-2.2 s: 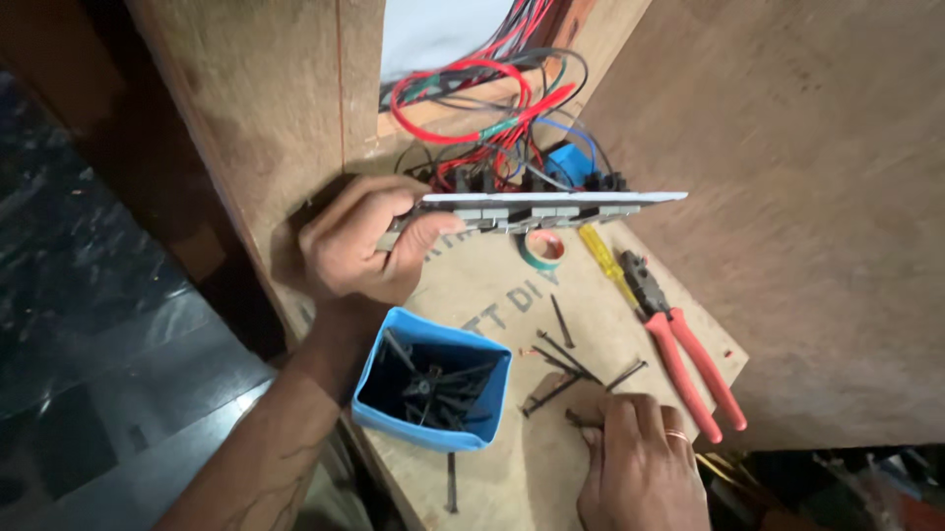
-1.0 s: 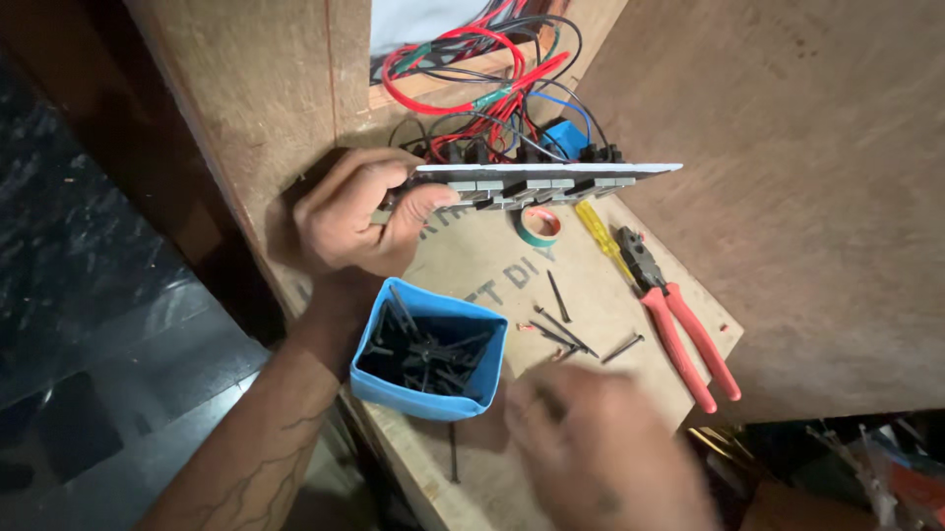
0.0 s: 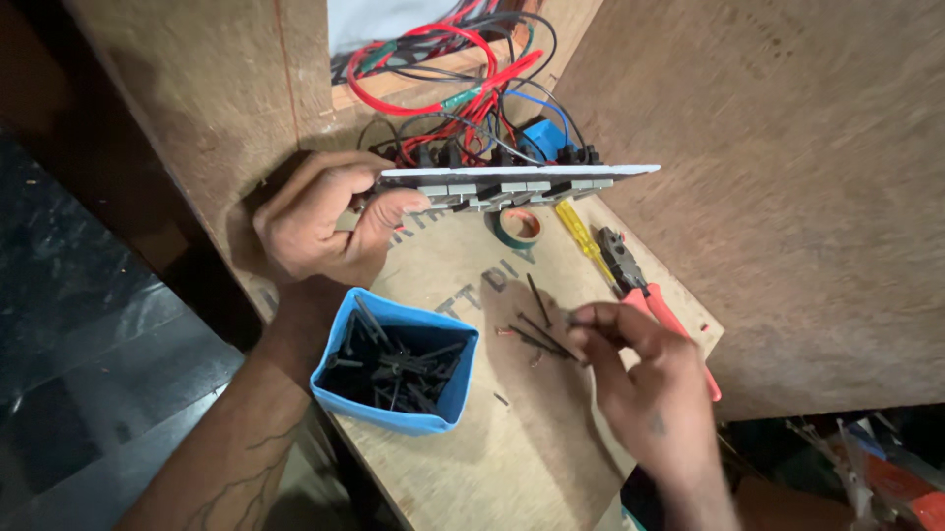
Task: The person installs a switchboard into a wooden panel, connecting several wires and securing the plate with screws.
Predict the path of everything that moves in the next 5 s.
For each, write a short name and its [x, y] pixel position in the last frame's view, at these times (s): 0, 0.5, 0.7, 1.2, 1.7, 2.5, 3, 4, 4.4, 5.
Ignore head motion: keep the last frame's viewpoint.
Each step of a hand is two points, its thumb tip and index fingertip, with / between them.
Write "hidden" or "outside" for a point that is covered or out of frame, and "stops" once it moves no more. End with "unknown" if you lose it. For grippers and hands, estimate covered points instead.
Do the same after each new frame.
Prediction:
blue plastic container: [396, 363] [396, 363] [396, 363] [396, 363] [396, 363] [396, 363] [396, 363] [387, 370] [442, 396] [440, 400]
bunch of black screws: [546, 336] [542, 325] [538, 320] [516, 306] hidden hidden hidden hidden hidden hidden
black screw: [539, 299] [539, 299] [539, 299] [539, 299] [528, 279] hidden hidden hidden hidden hidden
right hand: [579, 340]/[574, 322] [547, 339]/[555, 324] [546, 337]/[562, 333] [534, 338]/[524, 307] [531, 265]/[555, 273] [579, 344]/[576, 327] [581, 369]/[581, 356] [367, 450]/[425, 335] [493, 409]/[481, 364] [505, 398]/[494, 362]

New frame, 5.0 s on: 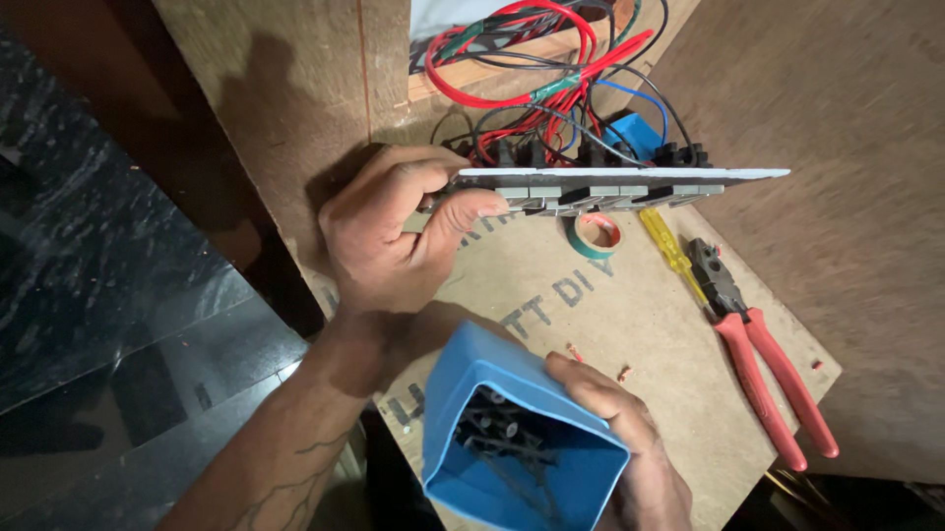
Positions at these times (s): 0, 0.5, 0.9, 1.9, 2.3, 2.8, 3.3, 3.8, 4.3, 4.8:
switchboard with wires: [605, 186] [608, 170] [607, 203] [558, 283] stops
blue plastic container: [520, 435] [658, 415] [646, 394] [615, 424] [639, 438] [638, 436] [616, 456] [624, 476] [647, 459] [644, 455]
blue plastic lid: [632, 137] [632, 137] [632, 137] [623, 140] [810, 190] outside [735, 516] [678, 515] [697, 454] [700, 443]
left hand: [498, 197]/[463, 176] [496, 163]/[453, 155] [488, 209]/[461, 184] [607, 490]/[533, 350] [630, 505]/[570, 355] [636, 498]/[594, 351] [623, 495]/[581, 357] [632, 514]/[572, 358] [643, 516]/[593, 358] [637, 510]/[585, 365]
right hand: [592, 436]/[579, 391] [596, 447]/[678, 373] [585, 442]/[657, 360] [615, 173]/[624, 176] [823, 179]/[828, 204] [641, 483]/[773, 356] [585, 375]/[639, 372] [538, 335]/[621, 373] [833, 394]/[816, 371] [610, 389]/[720, 322]

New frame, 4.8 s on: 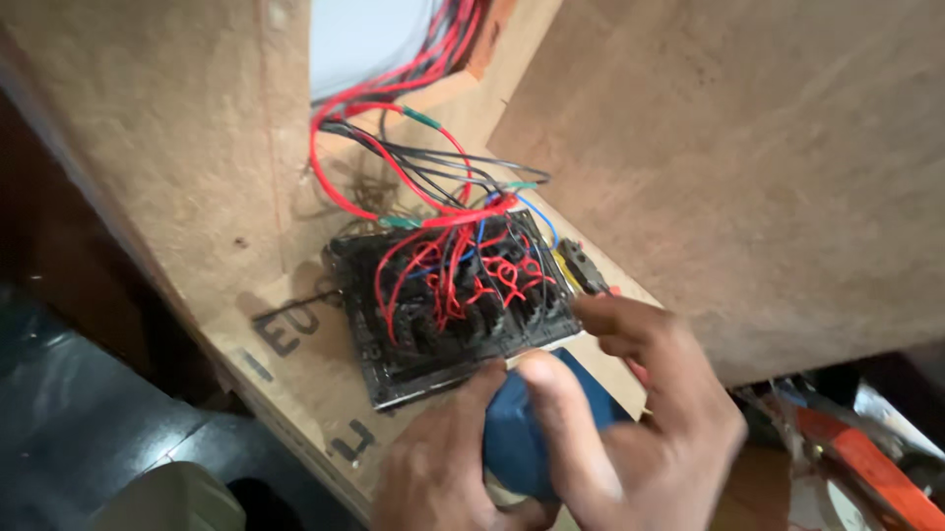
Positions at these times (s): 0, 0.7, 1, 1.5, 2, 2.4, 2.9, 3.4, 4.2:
blue plastic container: [539, 431] [619, 486] outside outside outside outside outside outside hidden
blue plastic lid: [569, 406] [696, 498] outside outside outside outside outside outside hidden
left hand: [545, 481]/[486, 368] outside/[560, 417] [571, 483]/[555, 449] outside outside outside outside outside [463, 408]/[460, 386]
right hand: [502, 381]/[574, 312] [616, 521]/[694, 455] outside outside outside outside outside outside [670, 471]/[736, 388]

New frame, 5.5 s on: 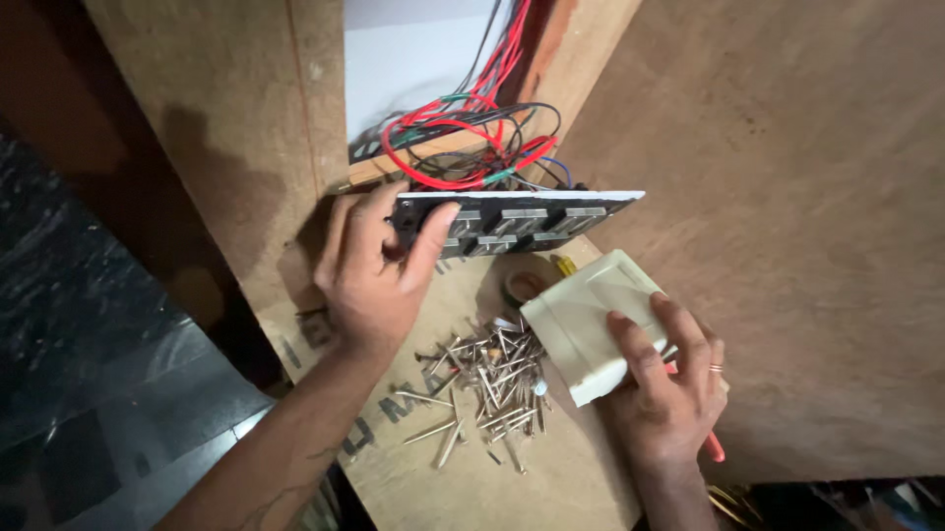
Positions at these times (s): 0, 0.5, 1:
white plastic container: [598, 324] [637, 320] [668, 327]
right hand: [611, 349]/[608, 320] [620, 326]/[655, 326] [658, 330]/[716, 332]

